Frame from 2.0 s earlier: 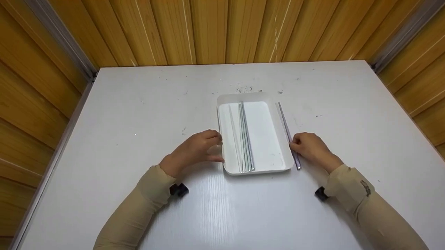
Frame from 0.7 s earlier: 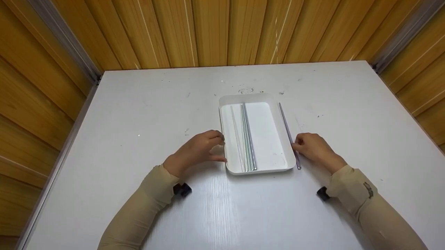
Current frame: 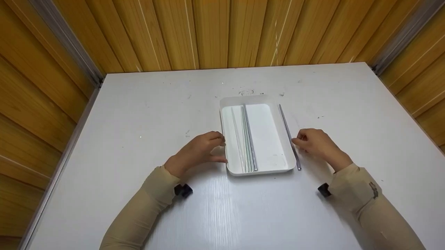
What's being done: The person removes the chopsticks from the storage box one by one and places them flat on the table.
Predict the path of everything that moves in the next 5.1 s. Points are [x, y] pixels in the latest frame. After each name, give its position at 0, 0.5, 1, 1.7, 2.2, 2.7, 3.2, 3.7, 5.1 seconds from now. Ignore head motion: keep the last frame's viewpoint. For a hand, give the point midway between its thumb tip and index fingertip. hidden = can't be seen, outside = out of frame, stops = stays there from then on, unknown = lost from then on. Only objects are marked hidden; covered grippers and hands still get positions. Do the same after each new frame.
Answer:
purple chopstick: [250, 137] [250, 137] [250, 137] [250, 137] [250, 137] [249, 137] [250, 137] [251, 137] [261, 136]
right hand: [299, 146] [295, 141] [285, 140] [267, 146] [260, 151] [259, 152] [259, 151] [260, 151] [270, 147]

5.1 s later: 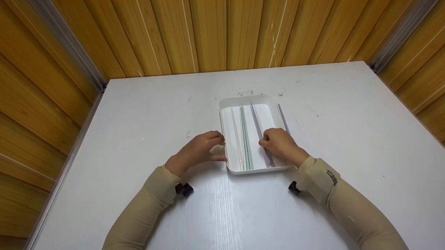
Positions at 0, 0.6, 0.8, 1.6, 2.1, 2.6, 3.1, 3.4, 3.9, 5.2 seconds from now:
purple chopstick: [260, 134] [265, 130] [267, 129] [280, 126] [291, 127] [295, 130] [297, 134] stops
right hand: [270, 146] [274, 143] [277, 142] [292, 140] [301, 141] [305, 144] [306, 148] stops

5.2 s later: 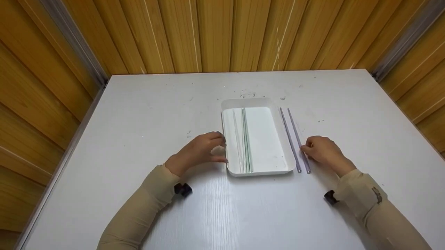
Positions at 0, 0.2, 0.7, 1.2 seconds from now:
right hand: [308, 153] [310, 152] [310, 146] [303, 139]

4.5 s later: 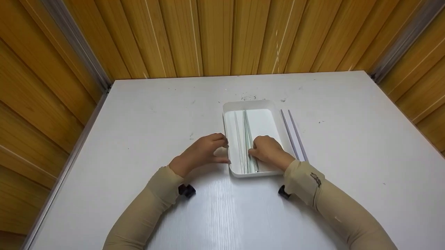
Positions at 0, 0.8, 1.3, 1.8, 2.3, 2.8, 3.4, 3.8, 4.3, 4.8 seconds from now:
pale green chopstick: [252, 141] [254, 140] [261, 139] [266, 137] [271, 132] [279, 129] [290, 131] [297, 134] [303, 137] [305, 139]
right hand: [259, 155] [262, 153] [268, 150] [274, 148] [280, 145] [288, 143] [301, 145] [307, 149] [313, 151] [314, 153]

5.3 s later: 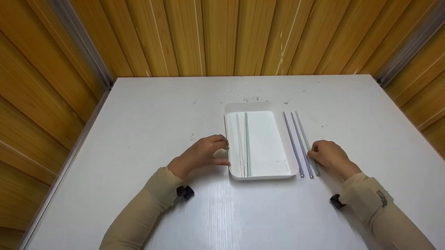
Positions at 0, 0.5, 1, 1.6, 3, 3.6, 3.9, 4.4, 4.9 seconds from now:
right hand: [316, 157] [315, 157] [315, 151] [307, 146] [283, 145] [270, 152] [264, 155] [257, 158] [255, 159]

